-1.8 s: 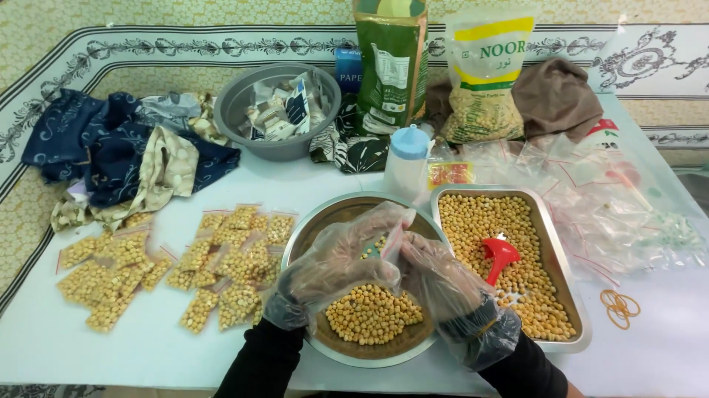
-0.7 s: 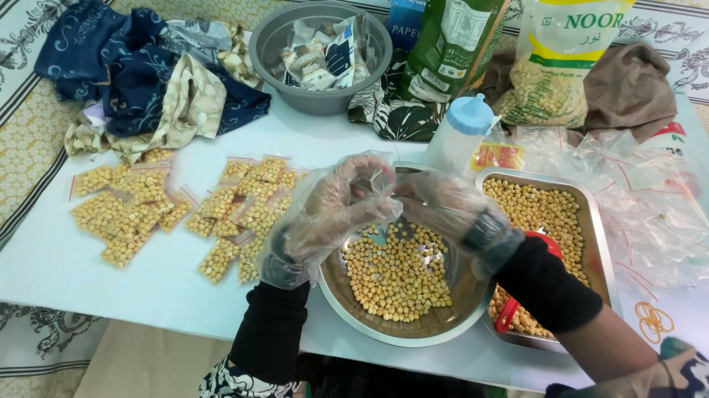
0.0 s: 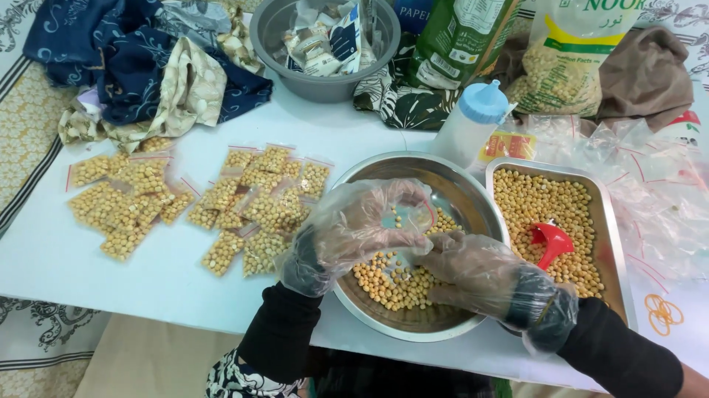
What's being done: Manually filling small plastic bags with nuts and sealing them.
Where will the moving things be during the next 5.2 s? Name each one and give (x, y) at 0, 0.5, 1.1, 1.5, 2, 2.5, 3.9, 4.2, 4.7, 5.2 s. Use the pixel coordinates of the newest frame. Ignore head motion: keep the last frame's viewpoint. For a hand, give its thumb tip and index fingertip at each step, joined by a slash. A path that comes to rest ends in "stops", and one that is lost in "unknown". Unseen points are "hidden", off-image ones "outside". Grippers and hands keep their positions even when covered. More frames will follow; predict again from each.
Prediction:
small clear zip bag with red seal: (412, 219) (416, 239) (413, 240) (413, 241) (413, 242) (410, 245) (423, 235) (432, 229) (434, 224) (431, 221)
left hand: (444, 244)/(435, 203) (434, 264)/(427, 229) (430, 267)/(427, 233) (430, 268)/(423, 235) (429, 273)/(426, 235) (421, 269)/(422, 235) (437, 248)/(429, 234) (440, 239)/(426, 234) (439, 243)/(418, 243) (451, 241)/(429, 236)
right hand: (428, 301)/(413, 263) (445, 248)/(438, 240) (434, 264)/(432, 233) (429, 288)/(424, 274) (427, 245)/(418, 232) (424, 302)/(417, 272) (431, 238)/(433, 222) (428, 237)/(432, 206) (423, 237)/(422, 221) (425, 242)/(426, 211)

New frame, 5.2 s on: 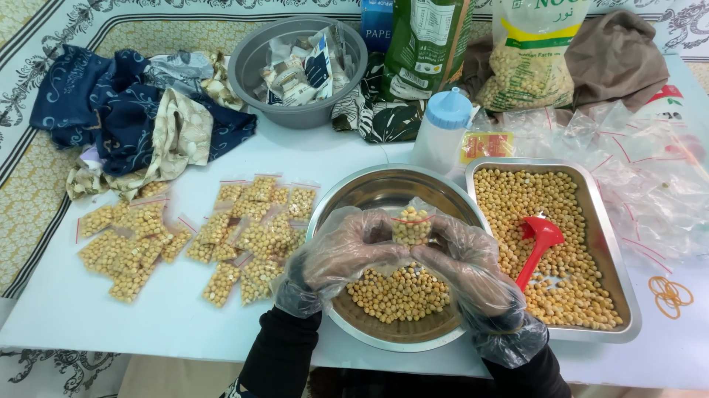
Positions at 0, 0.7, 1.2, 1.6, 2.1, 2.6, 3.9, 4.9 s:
small clear zip bag with red seal: (412, 229) (415, 224) (413, 229) (411, 230) (403, 245) stops
left hand: (428, 246)/(410, 244) (426, 233)/(417, 230) (427, 232)/(420, 229) (408, 234)/(399, 235) (411, 235)/(399, 249) (414, 243)/(404, 250) (416, 236)/(394, 258) (399, 235)/(398, 244)
right hand: (411, 250)/(410, 219) (419, 233)/(416, 220) (413, 234)/(411, 227) (416, 239)/(413, 232) (397, 243)/(401, 238) (403, 244)/(407, 245) (414, 237)/(409, 252) (422, 238)/(422, 241)

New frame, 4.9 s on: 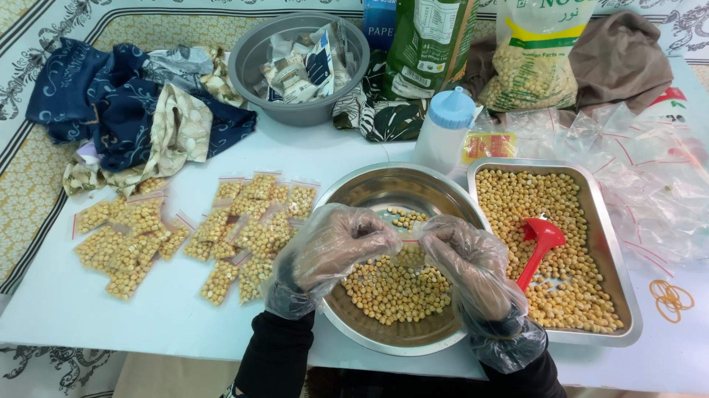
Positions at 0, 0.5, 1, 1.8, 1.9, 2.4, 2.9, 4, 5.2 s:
small clear zip bag with red seal: (408, 250) (412, 253) (414, 254) (417, 234) (419, 234) (420, 236) (414, 243) (292, 286) (292, 286)
left hand: (402, 237)/(400, 246) (409, 235)/(399, 249) (411, 237)/(405, 245) (417, 242)/(408, 245) (414, 241)/(404, 243) (418, 247)/(407, 251) (420, 254)/(399, 260) (322, 262)/(325, 256) (397, 284)/(389, 276)
right hand: (424, 240)/(424, 242) (425, 240)/(423, 242) (437, 240)/(434, 235) (458, 220)/(437, 214) (453, 222)/(415, 221) (420, 242)/(417, 216) (412, 240)/(415, 226) (326, 262)/(347, 253) (395, 244)/(394, 224)

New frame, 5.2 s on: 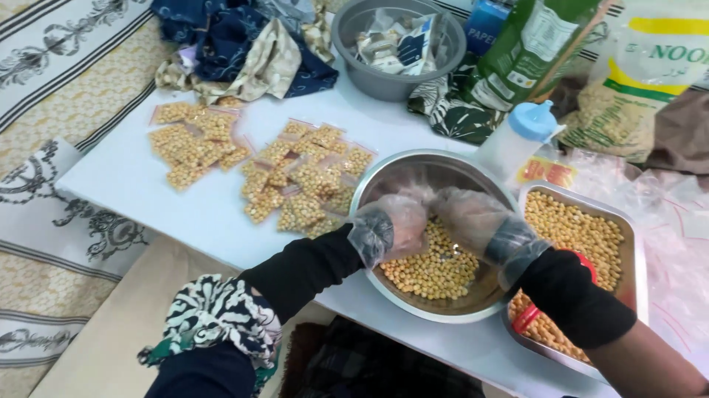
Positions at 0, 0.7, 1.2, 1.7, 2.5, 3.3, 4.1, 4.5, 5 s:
small clear zip bag with red seal: hidden hidden hidden hidden outside (492, 234) (451, 225) (404, 207) (441, 239)
left hand: (430, 255)/(421, 248) (446, 248)/(439, 230) (597, 251)/(580, 240) outside outside/(705, 290) (521, 246)/(494, 199) (450, 227)/(436, 180) (418, 221)/(404, 181) (459, 257)/(448, 210)
right hand: (436, 221)/(440, 206) (466, 213)/(463, 201) (588, 234)/(575, 238) outside outside (512, 252)/(501, 235) (467, 249)/(461, 228) (405, 264)/(390, 233) (457, 275)/(445, 271)

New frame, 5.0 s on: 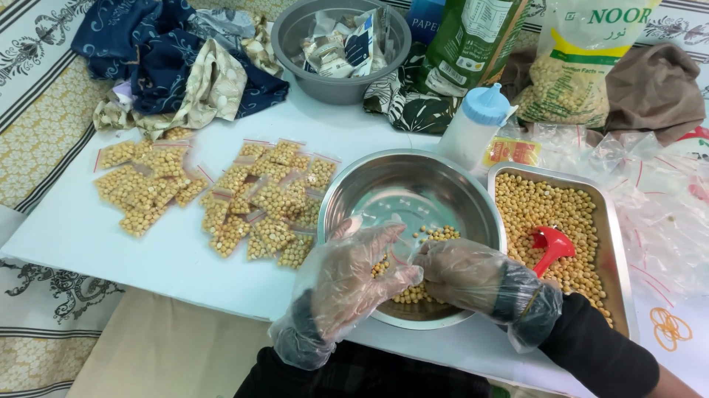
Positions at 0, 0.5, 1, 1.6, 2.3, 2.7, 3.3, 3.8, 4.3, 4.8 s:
small clear zip bag with red seal: (397, 256) (406, 262) (401, 265) (404, 263) (403, 264) (404, 263) (408, 262) (407, 260) (401, 258) (419, 245)
left hand: (417, 272)/(401, 225) (422, 278)/(414, 238) (417, 280)/(405, 237) (418, 277)/(409, 242) (415, 278)/(405, 239) (416, 278)/(406, 238) (419, 273)/(408, 243) (417, 272)/(399, 259) (416, 278)/(406, 235) (407, 235)/(414, 224)
right hand: (425, 285)/(414, 281) (427, 258)/(409, 250) (433, 278)/(423, 228) (435, 253)/(422, 246) (415, 192)/(411, 206) (430, 264)/(409, 250) (431, 252)/(424, 247) (454, 246)/(417, 234) (417, 255)/(415, 249) (432, 233)/(428, 214)

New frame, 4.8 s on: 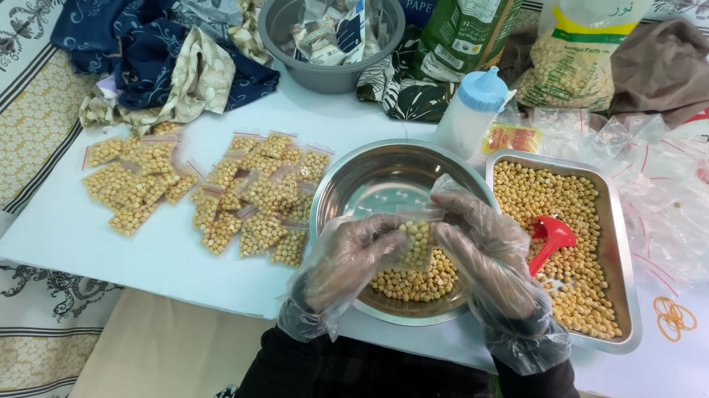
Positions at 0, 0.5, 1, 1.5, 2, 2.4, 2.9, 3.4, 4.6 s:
small clear zip bag with red seal: (415, 240) (417, 231) (421, 227) (414, 224) (412, 232) (410, 238) (422, 235) (419, 235) (413, 232)
left hand: (403, 230)/(411, 217) (422, 255)/(419, 219) (421, 250)/(412, 223) (421, 240)/(411, 224) (422, 248)/(413, 225) (422, 244)/(416, 231) (403, 227)/(408, 226) (392, 223)/(430, 230) (423, 239)/(418, 231)
right hand: (429, 227)/(425, 207) (433, 226)/(422, 213) (411, 244)/(409, 223) (409, 243)/(405, 224) (418, 235)/(418, 223) (420, 229)/(420, 234) (437, 218)/(445, 223) (452, 218)/(413, 213) (411, 236)/(413, 228)

